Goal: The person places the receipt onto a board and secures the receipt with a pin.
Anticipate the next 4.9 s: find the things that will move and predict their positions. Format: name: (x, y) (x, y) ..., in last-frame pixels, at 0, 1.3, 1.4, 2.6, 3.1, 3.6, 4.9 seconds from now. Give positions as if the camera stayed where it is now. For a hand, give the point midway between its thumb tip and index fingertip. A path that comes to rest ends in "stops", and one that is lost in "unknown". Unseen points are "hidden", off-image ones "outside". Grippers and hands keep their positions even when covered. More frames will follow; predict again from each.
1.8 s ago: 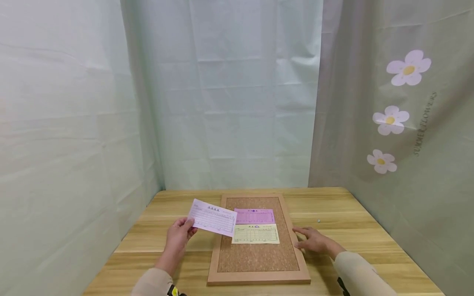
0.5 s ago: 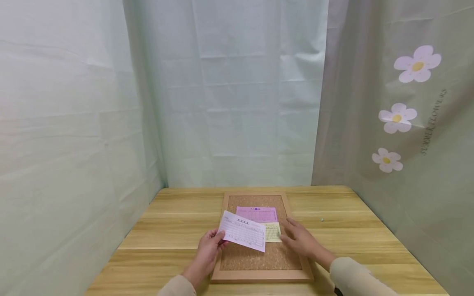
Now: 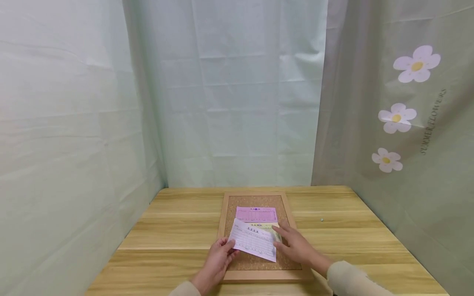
white paper receipt: (253, 240) (256, 249) (256, 249) (255, 255) stops
left hand: (226, 241) (226, 249) (226, 249) (223, 240) (226, 244) (226, 250) (226, 256)
right hand: (265, 235) (265, 255) stops

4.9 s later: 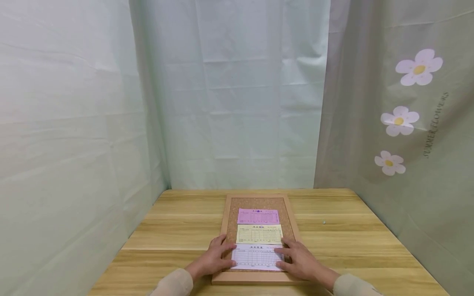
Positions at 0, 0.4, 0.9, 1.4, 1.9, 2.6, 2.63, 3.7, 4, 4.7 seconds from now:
right hand: (267, 258) (268, 258) (271, 257) (274, 258) (277, 253) (281, 241) (281, 241) (287, 235) (288, 233) (296, 228)

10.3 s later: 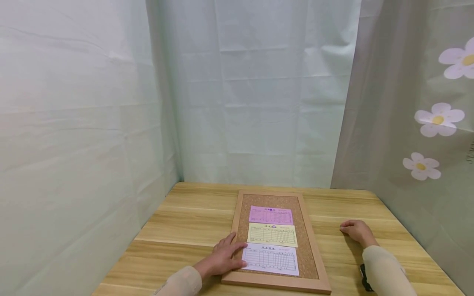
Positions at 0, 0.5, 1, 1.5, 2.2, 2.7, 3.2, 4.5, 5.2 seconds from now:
small pale green pushpin: hidden hidden hidden hidden hidden (336, 220) (336, 221) (313, 226) (302, 230)
right hand: (335, 229) (337, 227) (338, 226) (338, 224) (332, 222) (330, 222) (329, 223) (306, 228) (294, 232)

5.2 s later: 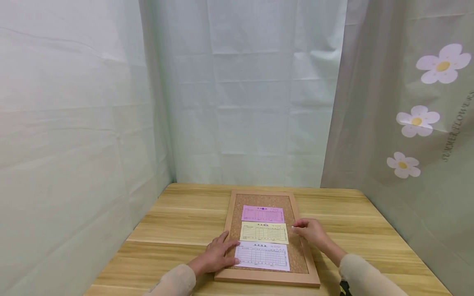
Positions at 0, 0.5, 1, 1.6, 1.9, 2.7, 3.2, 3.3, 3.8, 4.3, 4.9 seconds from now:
small pale green pushpin: (293, 227) (285, 231) (280, 233) (273, 234) (270, 236) (263, 241) (262, 243) stops
right hand: (286, 230) (277, 233) (272, 234) (265, 236) (262, 238) (255, 243) (254, 245) stops

